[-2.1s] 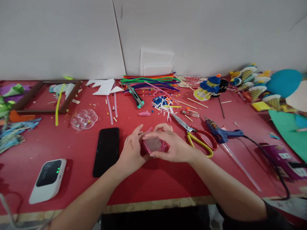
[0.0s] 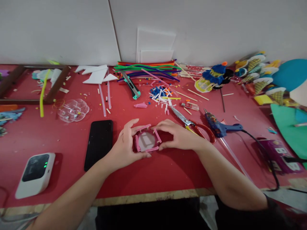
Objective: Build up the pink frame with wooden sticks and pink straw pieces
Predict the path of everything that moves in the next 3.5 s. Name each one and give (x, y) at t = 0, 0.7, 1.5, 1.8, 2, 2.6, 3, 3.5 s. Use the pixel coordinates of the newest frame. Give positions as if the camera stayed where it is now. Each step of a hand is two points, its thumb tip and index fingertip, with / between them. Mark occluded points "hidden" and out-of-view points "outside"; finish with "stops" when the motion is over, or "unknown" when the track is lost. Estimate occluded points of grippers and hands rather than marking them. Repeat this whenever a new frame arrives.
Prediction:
left hand: (152, 157)/(140, 121) (149, 154)/(143, 125) (151, 161)/(144, 125) (151, 160)/(147, 129) (151, 160)/(148, 131) (151, 159)/(152, 133) (150, 159)/(148, 131) (151, 159)/(149, 132)
right hand: (156, 151)/(149, 132) (157, 144)/(153, 134) (156, 133)/(152, 134) (157, 133)/(152, 135) (158, 132)/(152, 135) (158, 131)/(151, 134) (159, 123)/(154, 124) (154, 127)/(154, 130)

